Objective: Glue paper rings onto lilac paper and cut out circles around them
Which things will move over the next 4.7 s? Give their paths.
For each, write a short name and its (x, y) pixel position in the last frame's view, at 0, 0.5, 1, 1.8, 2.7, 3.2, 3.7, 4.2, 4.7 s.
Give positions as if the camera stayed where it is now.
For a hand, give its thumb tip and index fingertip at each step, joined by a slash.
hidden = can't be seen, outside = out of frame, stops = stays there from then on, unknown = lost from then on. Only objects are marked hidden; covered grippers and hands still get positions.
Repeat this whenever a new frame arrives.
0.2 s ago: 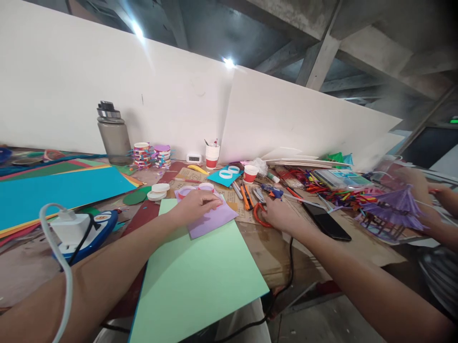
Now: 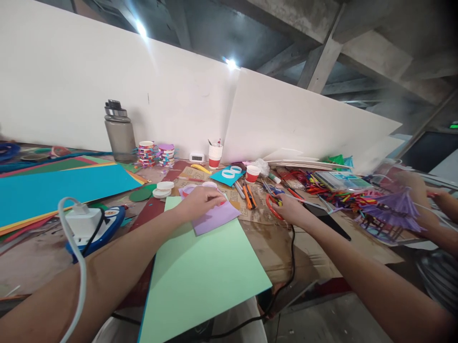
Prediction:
lilac paper sheet with red rings: (213, 211) (213, 211) (213, 211) (213, 211) (213, 211) (213, 211) (210, 209) (211, 207) (218, 177)
scissors with red and yellow handles: (273, 203) (273, 214) (262, 212) stops
left hand: (224, 198)/(220, 208) (223, 195)/(217, 205) (202, 177)/(204, 183) (185, 176)/(186, 185) (189, 192)/(191, 197) (189, 191)/(191, 195) (188, 190)/(189, 194) (188, 189)/(189, 196) (194, 170)/(192, 178)
right hand: (271, 203)/(275, 199) (271, 216)/(276, 214) (260, 214)/(266, 216) (219, 216)/(221, 200) (224, 216)/(227, 200) (226, 209)/(229, 206) (226, 211)/(233, 212) (227, 209)/(237, 206) (232, 181)/(234, 180)

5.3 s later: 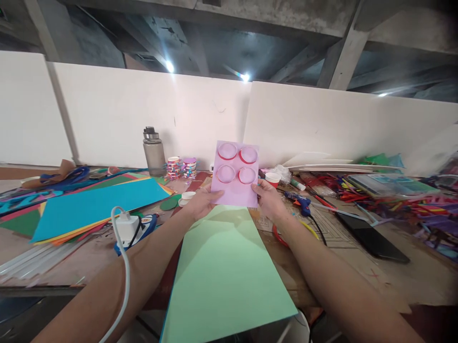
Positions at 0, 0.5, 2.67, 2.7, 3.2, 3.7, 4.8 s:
lilac paper sheet with red rings: (235, 174) (239, 167) (211, 169) (212, 168) (208, 165) (204, 161) (195, 165)
scissors with red and yellow handles: (288, 223) (288, 223) (294, 202) (293, 197) (262, 186) (251, 199) (259, 155)
left hand: (226, 193)/(228, 183) (216, 176)/(224, 172) (210, 179)/(203, 167) (210, 179)/(203, 167) (205, 176)/(198, 165) (199, 174)/(192, 163) (196, 177)/(185, 166)
right hand: (250, 183)/(252, 182) (248, 182)/(249, 184) (283, 204)/(284, 191) (283, 204)/(284, 191) (249, 186)/(252, 181) (236, 201)/(244, 202) (252, 151)/(249, 153)

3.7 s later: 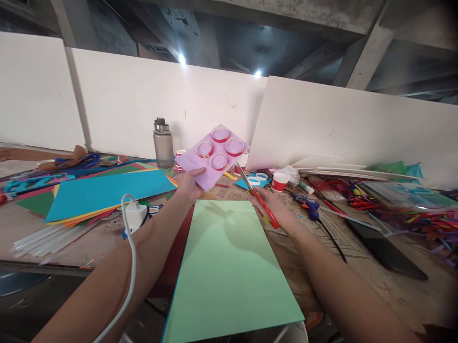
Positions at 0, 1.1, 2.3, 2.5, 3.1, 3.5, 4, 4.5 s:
lilac paper sheet with red rings: (213, 155) (203, 159) (224, 164) (226, 166) (231, 166) (231, 166) (236, 170) (236, 171)
scissors with red and yellow handles: (258, 197) (272, 156) (266, 198) stops
left hand: (207, 168)/(201, 156) (204, 171)/(193, 159) (218, 175)/(215, 164) (220, 176)/(217, 165) (223, 178)/(221, 166) (223, 177)/(221, 165) (228, 181)/(227, 167) (230, 181)/(229, 167)
right hand: (244, 199)/(252, 200) (264, 148)/(261, 150) (255, 200)/(262, 206) stops

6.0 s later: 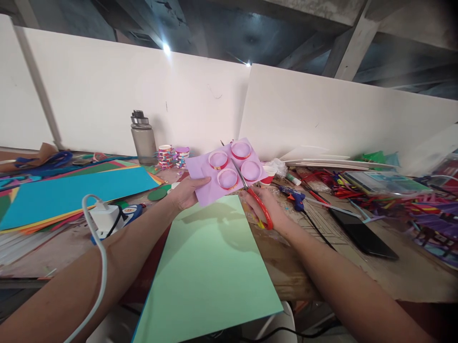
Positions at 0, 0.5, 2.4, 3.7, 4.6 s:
lilac paper sheet with red rings: (225, 171) (226, 171) (229, 212) (202, 141) (222, 154)
scissors with red and yellow handles: (251, 192) (251, 192) (261, 182) (258, 188) (251, 196)
left hand: (213, 179)/(215, 169) (214, 180)/(215, 170) (201, 164)/(217, 178) (186, 156)/(187, 146) (203, 164)/(203, 157)
right hand: (239, 195)/(244, 202) (239, 195)/(246, 202) (250, 188)/(254, 188) (247, 187)/(253, 193) (237, 198)/(250, 206)

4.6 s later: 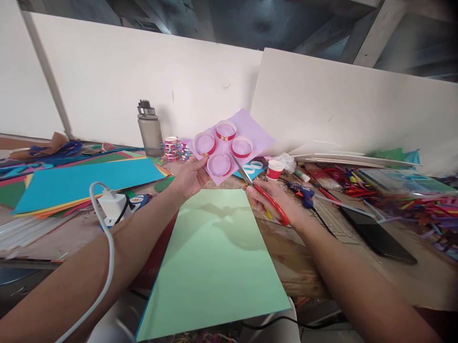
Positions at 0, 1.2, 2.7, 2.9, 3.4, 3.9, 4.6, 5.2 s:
lilac paper sheet with red rings: (229, 146) (230, 155) (236, 182) (229, 180) (229, 181) (234, 183) (238, 184) (240, 177)
small lilac strip with two red rings: hidden hidden (220, 178) (231, 216) (234, 230) stops
scissors with red and yellow handles: (258, 190) (258, 192) (265, 183) (264, 186) (260, 189) (259, 190) (257, 192) (256, 192)
left hand: (209, 156)/(209, 148) (214, 162)/(213, 150) (218, 176)/(219, 172) (230, 200)/(232, 199) (218, 186)/(212, 176) (220, 189)/(218, 177) (224, 192)/(220, 176) (225, 193)/(233, 176)
right hand: (244, 191)/(257, 200) (241, 192)/(255, 202) (258, 184)/(256, 187) (257, 186)/(256, 188) (259, 190)/(254, 186) (257, 189)/(253, 186) stops

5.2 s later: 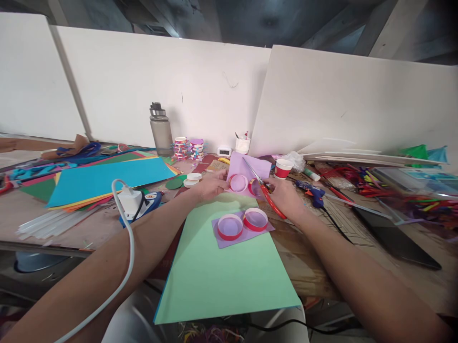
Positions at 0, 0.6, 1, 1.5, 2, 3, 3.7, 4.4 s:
lilac paper sheet with red rings: (248, 175) (239, 167) (233, 160) (241, 166) (251, 175) (251, 163) stops
scissors with red and yellow handles: (264, 190) (281, 178) (265, 195) (267, 203) stops
left hand: (233, 191)/(241, 174) (224, 184)/(231, 168) (217, 178)/(225, 162) (220, 182)/(231, 163) (223, 182)/(234, 166) (241, 178)/(243, 170) (232, 164)/(237, 165) (239, 175)/(239, 166)
right hand: (263, 188)/(260, 184) (273, 178)/(273, 177) (265, 196)/(263, 190) (265, 194)/(260, 196) (264, 175)/(269, 184) (257, 179)/(260, 186) (256, 181)/(261, 186) (257, 180)/(261, 182)

